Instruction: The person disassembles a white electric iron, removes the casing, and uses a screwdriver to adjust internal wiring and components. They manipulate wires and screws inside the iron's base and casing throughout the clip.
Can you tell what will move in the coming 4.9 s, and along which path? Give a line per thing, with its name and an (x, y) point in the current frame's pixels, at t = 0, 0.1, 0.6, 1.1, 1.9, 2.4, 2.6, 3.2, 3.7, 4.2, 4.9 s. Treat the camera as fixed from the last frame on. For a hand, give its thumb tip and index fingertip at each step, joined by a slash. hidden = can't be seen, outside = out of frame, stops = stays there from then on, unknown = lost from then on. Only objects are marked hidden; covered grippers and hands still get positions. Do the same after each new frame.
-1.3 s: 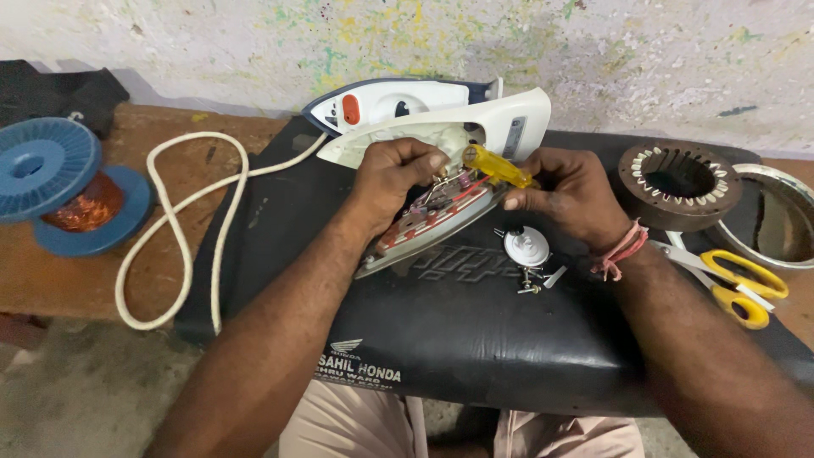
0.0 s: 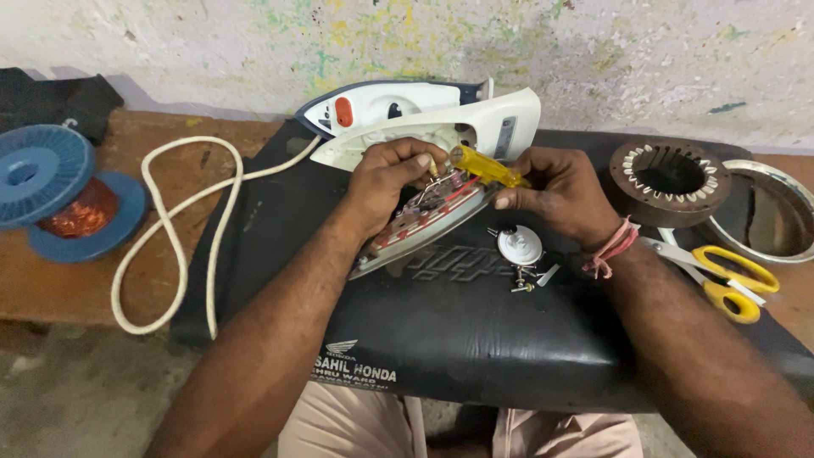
yellow-handled screwdriver: (488, 168) (488, 167) (486, 167) (488, 167) (486, 168) (485, 168) (481, 181) (485, 194) (483, 192) (559, 132) (527, 307)
metal iron soleplate with red sealant: (424, 225) (423, 224) (423, 225) (424, 225) (422, 225) (423, 225) (427, 233) (433, 241) (432, 240) (440, 240) (441, 239)
left hand: (428, 160)/(441, 157) (430, 159)/(437, 155) (435, 163)/(437, 163) (426, 156)/(439, 156) (435, 158)/(435, 161) (431, 161)/(437, 160) (438, 169)/(439, 168) (444, 183)/(447, 181) (444, 186)/(447, 179) (447, 192)/(448, 185) (451, 189)/(451, 189)
right hand: (500, 201)/(502, 184) (500, 202)/(500, 184) (499, 201)/(501, 184) (501, 201)/(501, 184) (500, 203)/(501, 184) (498, 202)/(500, 185) (503, 215)/(505, 199) (515, 224)/(512, 207) (514, 222)/(511, 206) (555, 166)/(554, 163) (489, 278)/(488, 269)

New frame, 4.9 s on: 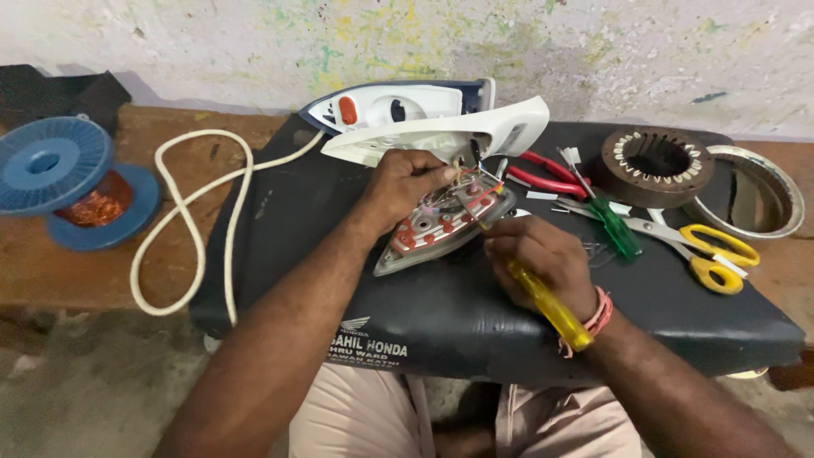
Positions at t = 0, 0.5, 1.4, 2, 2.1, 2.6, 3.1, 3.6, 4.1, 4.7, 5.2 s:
yellow-handled screwdriver: (528, 282) (524, 263) (522, 283) (525, 273) (524, 274) (572, 271) (555, 271) (580, 204) (561, 194) (557, 190) (553, 199)
metal iron soleplate with red sealant: (443, 225) (442, 227) (443, 235) (442, 235) (441, 236) (440, 237) (440, 234) (429, 207) stops
left hand: (452, 176)/(452, 177) (454, 178)/(452, 180) (459, 191)/(447, 194) (457, 192)/(448, 193) (457, 191)/(448, 194) (468, 192)/(460, 180) (468, 183)/(468, 181) (450, 158)/(443, 169) (447, 157)/(437, 173) stops
right hand: (491, 257)/(491, 247) (482, 242)/(493, 237) (483, 257)/(483, 242) (482, 246)/(491, 236) (485, 247)/(489, 236) (521, 227)/(534, 229) (514, 232)/(525, 229) (522, 191)/(537, 184) (489, 180)/(501, 177) (490, 184)/(503, 178) (493, 190)/(493, 186)

